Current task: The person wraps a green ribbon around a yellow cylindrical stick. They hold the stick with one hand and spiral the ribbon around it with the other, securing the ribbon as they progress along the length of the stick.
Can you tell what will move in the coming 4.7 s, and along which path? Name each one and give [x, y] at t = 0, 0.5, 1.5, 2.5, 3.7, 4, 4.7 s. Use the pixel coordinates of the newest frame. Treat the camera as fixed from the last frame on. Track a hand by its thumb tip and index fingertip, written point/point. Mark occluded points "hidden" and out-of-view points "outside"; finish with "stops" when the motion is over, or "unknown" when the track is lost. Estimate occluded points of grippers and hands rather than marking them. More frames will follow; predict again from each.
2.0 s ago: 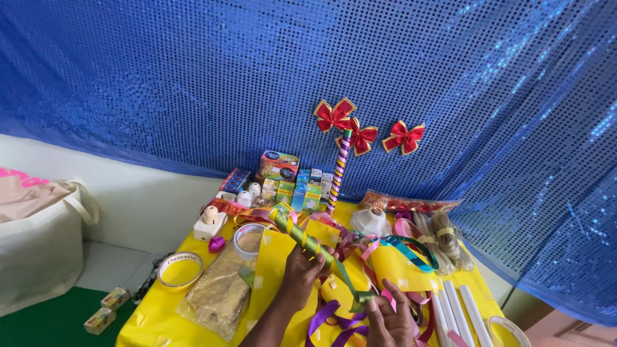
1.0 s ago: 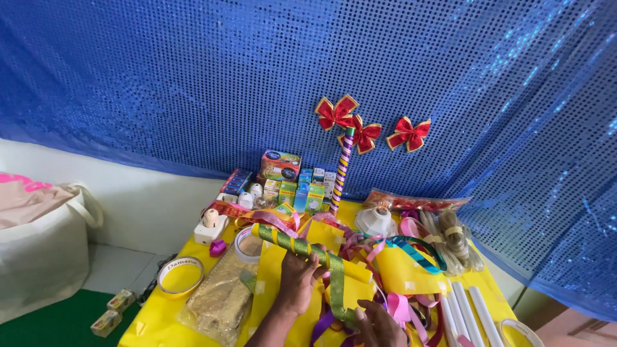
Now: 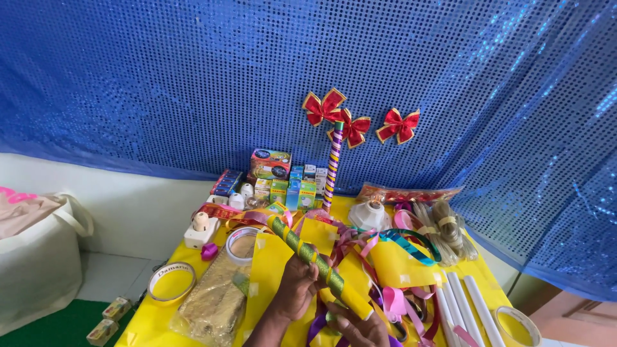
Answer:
yellow cylindrical stick: [316, 262] [306, 253] [313, 257] [314, 243] [313, 243] [299, 240] [278, 243]
green ribbon: [323, 269] [318, 260] [318, 266] [319, 255] [319, 256] [307, 249] [287, 246]
left hand: [317, 266]/[316, 253] [308, 257]/[304, 247] [313, 259]/[321, 244] [318, 262]/[327, 239] [322, 261]/[327, 238] [318, 258]/[313, 234] [301, 247]/[295, 243]
right hand: [339, 316]/[337, 295] [333, 328]/[337, 301] [344, 316]/[351, 289] [363, 300]/[361, 280] [362, 282]/[360, 276] [357, 288]/[364, 284] [361, 298]/[358, 297]

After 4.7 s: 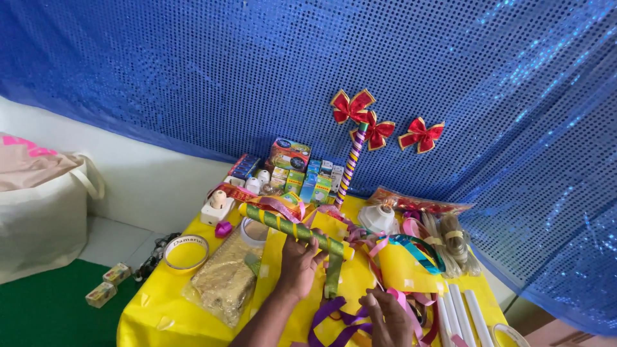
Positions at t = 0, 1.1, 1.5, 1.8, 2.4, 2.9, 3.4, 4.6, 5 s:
yellow cylindrical stick: [295, 230] [311, 235] [319, 240] [321, 241] [319, 236] [308, 236] [301, 235] stops
green ribbon: [304, 234] [319, 242] [321, 243] [322, 243] [322, 240] [311, 237] [305, 237] stops
left hand: [317, 237]/[310, 233] [326, 248]/[322, 238] [328, 248]/[327, 240] [327, 247]/[328, 240] [331, 244]/[333, 235] [329, 242]/[316, 222] [323, 244]/[302, 216] [323, 245]/[304, 222] [326, 248]/[320, 238]
right hand: [369, 294]/[365, 293] [336, 300]/[338, 294] [348, 289]/[348, 292] [357, 278]/[358, 272] [369, 268]/[363, 270] [352, 278]/[350, 284] [344, 280]/[338, 282] [340, 284]/[339, 287] [343, 280]/[344, 284]

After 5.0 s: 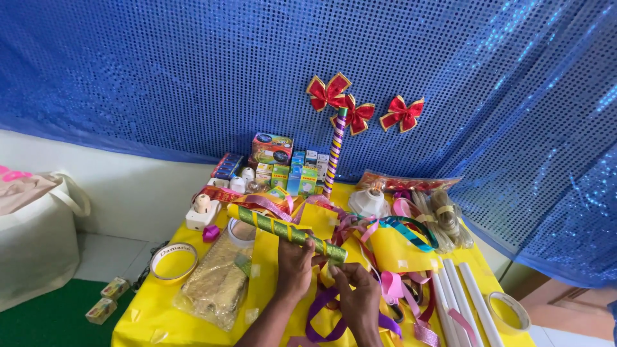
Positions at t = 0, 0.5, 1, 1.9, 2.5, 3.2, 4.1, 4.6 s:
left hand: [311, 240]/[306, 231] [314, 237]/[313, 254] [317, 239]/[316, 241] [331, 249]/[322, 245] [338, 252]/[339, 246] [334, 250]/[325, 244] [337, 255]/[325, 243] [333, 249]/[317, 243]
right hand: [332, 269]/[334, 273] [333, 267]/[336, 271] [333, 269]/[335, 277] [341, 262]/[349, 264] [345, 263]/[351, 262] [342, 265]/[350, 261] stops

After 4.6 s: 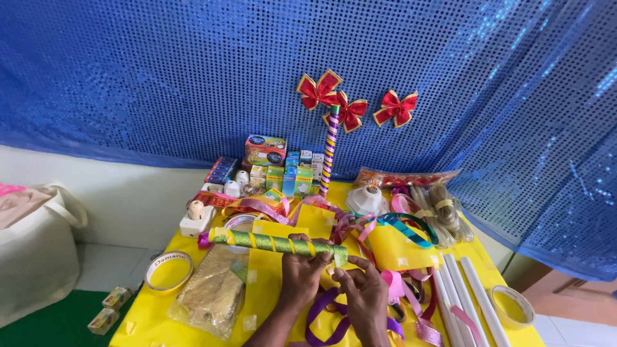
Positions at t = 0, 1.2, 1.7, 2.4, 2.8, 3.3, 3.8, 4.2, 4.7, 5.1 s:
left hand: [329, 253]/[312, 247] [327, 253]/[314, 245] [328, 251]/[324, 249] [331, 256]/[317, 247] [328, 251]/[318, 245] [318, 244]/[311, 240] [327, 250]/[317, 246] [330, 251]/[319, 246] [327, 245]/[326, 248] [332, 249]/[328, 241]
right hand: [335, 270]/[345, 261] [362, 249]/[361, 245] [333, 263]/[337, 255] [335, 265]/[342, 263] [335, 269]/[338, 267] [349, 272]/[361, 251] [340, 264]/[353, 242] [338, 265]/[349, 246] [332, 271]/[338, 247] [337, 273]/[346, 245]

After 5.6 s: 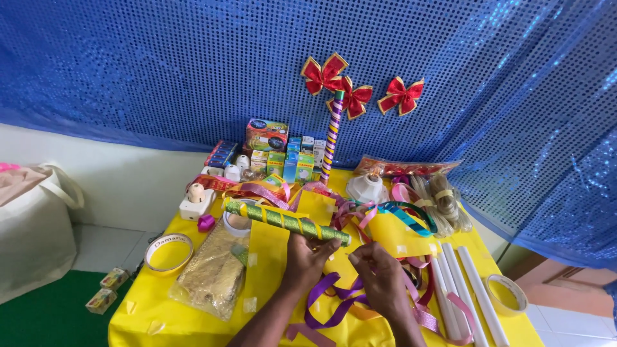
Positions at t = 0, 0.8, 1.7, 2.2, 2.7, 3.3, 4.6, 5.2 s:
yellow cylindrical stick: [286, 223] [289, 223] [296, 221] stops
green ribbon: [288, 223] [291, 223] [298, 222] stops
left hand: [340, 240]/[334, 233] [344, 246]/[338, 239] stops
right hand: [351, 258]/[354, 261] [350, 252]/[361, 227] [361, 251]/[364, 238] [352, 264]/[351, 270] [355, 256]/[355, 260] [356, 258]/[355, 250] [354, 258]/[357, 256] [349, 260]/[351, 255]

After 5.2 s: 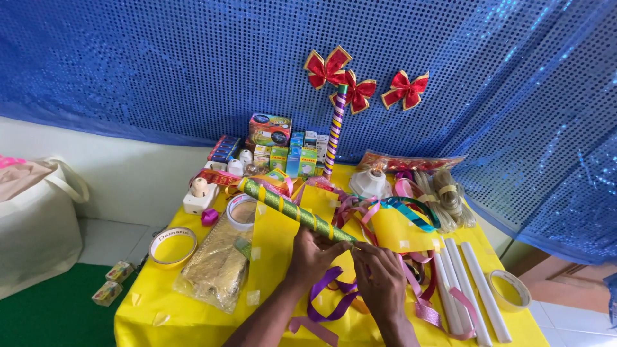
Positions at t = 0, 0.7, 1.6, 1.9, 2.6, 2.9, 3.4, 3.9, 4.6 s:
yellow cylindrical stick: [300, 215] [299, 216] [294, 216] [294, 212] [301, 217] [310, 220] [314, 227] [311, 236] [304, 242]
green ribbon: [302, 216] [301, 217] [296, 217] [296, 213] [303, 218] [312, 221] [315, 228] [312, 237] [305, 243]
left hand: [350, 244]/[333, 235] [349, 244]/[334, 235] [349, 242]/[330, 252] [344, 237]/[328, 237] [350, 244]/[347, 250] [354, 247]/[338, 259] [304, 216]/[318, 212] [289, 217]/[307, 216] [262, 219]/[294, 223]
right hand: [352, 254]/[354, 250] [351, 255]/[352, 249] [343, 258]/[344, 255] [343, 263]/[345, 247] [369, 249]/[368, 239] [349, 261]/[355, 240] [357, 259]/[353, 252] [335, 271]/[337, 251] [335, 284]/[325, 279]

